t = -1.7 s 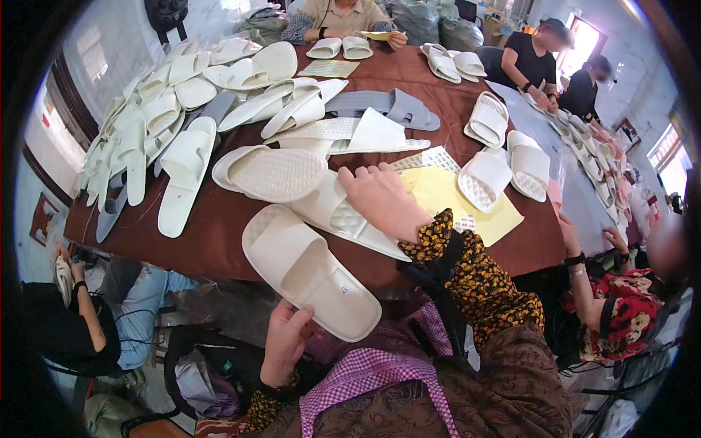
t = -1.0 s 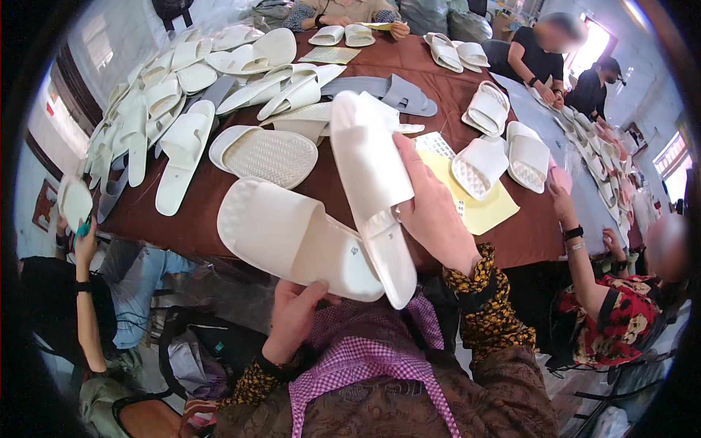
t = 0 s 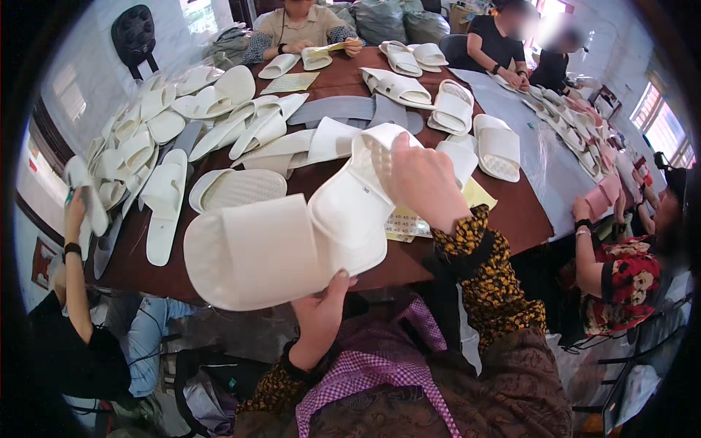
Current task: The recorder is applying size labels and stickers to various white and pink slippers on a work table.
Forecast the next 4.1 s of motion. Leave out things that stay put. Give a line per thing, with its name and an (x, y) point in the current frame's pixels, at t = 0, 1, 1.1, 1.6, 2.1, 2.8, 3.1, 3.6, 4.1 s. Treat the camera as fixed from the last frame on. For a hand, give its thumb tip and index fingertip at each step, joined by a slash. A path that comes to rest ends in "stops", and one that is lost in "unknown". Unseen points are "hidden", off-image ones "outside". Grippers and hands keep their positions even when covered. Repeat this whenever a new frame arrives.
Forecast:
white slide slipper: (268, 254) hidden hidden (311, 158) (419, 57) (440, 64) (460, 73) (456, 81) (445, 81)
white slide slipper: (359, 197) (318, 181) (323, 178) (402, 173) (468, 74) (480, 85) (498, 91) (485, 101) (478, 106)
white slide slipper: (307, 148) (307, 148) (307, 148) (307, 148) (307, 148) (372, 124) (385, 107) (419, 87) (402, 99)
left hand: (339, 270)/(334, 255) (328, 214)/(324, 197) (324, 215)/(319, 195) (369, 199)/(378, 178) (308, 146)/(316, 157) (345, 121)/(350, 122) (365, 105)/(368, 103) (397, 85)/(398, 89) (371, 88)/(362, 93)
right hand: (393, 162)/(409, 138) (356, 183)/(356, 147) (384, 152)/(395, 109) (454, 169)/(431, 150) (497, 87)/(488, 74) (501, 99)/(495, 91) (519, 105)/(512, 97) (504, 112)/(502, 102) (498, 120)/(496, 107)

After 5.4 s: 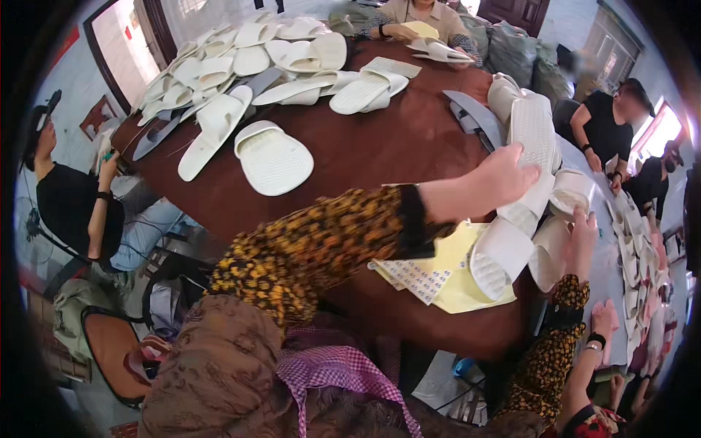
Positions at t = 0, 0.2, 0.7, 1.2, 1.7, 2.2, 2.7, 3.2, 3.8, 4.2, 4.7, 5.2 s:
white slide slipper: (571, 192) (567, 193) (553, 197) (553, 197) (553, 197) (553, 197) (553, 197) hidden hidden hidden hidden hidden
white slide slipper: (274, 159) (274, 159) (274, 159) (274, 159) (274, 159) (274, 159) (274, 159) (274, 159) (278, 162) (289, 167) (299, 218) (304, 249)
white slide slipper: hidden hidden (399, 121) (399, 121) (399, 121) (399, 121) (399, 121) (402, 123) (466, 151) stops
left hand: (524, 170)/(517, 158) (389, 200)/(395, 152) (232, 194)/(227, 176) (242, 206)/(239, 186) (253, 236)/(253, 219) (255, 213)/(257, 196) (243, 198)/(234, 174) (252, 185)/(245, 141) (259, 187)/(254, 153) (266, 188)/(260, 153) (259, 173)/(293, 181) (261, 171)/(289, 173)
right hand: (574, 206)/(577, 204) (575, 201)/(583, 200) (423, 203)/(412, 171) (242, 280)/(193, 236) (204, 346)/(210, 324) (205, 371)/(211, 351) (322, 149)/(313, 133) (366, 138)/(358, 120) (347, 166)/(317, 126) (351, 187)/(310, 162) (357, 248)/(316, 211) (362, 304)/(322, 261)

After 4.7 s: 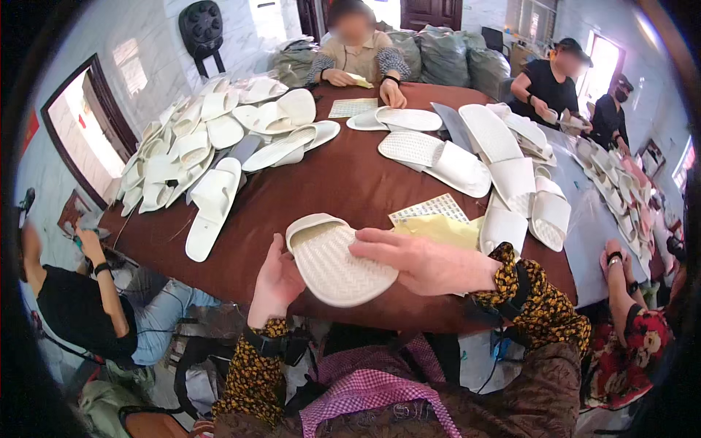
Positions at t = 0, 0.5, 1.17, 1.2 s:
white slide slipper: (341, 260) (356, 282) (377, 282) (379, 279)
left hand: (277, 233)/(310, 232) (279, 230)/(305, 226) (269, 231)/(284, 224) (264, 230)/(279, 223)
right hand: (401, 267)/(360, 247) (422, 307)/(385, 283) (456, 303)/(433, 276) (462, 298)/(440, 269)

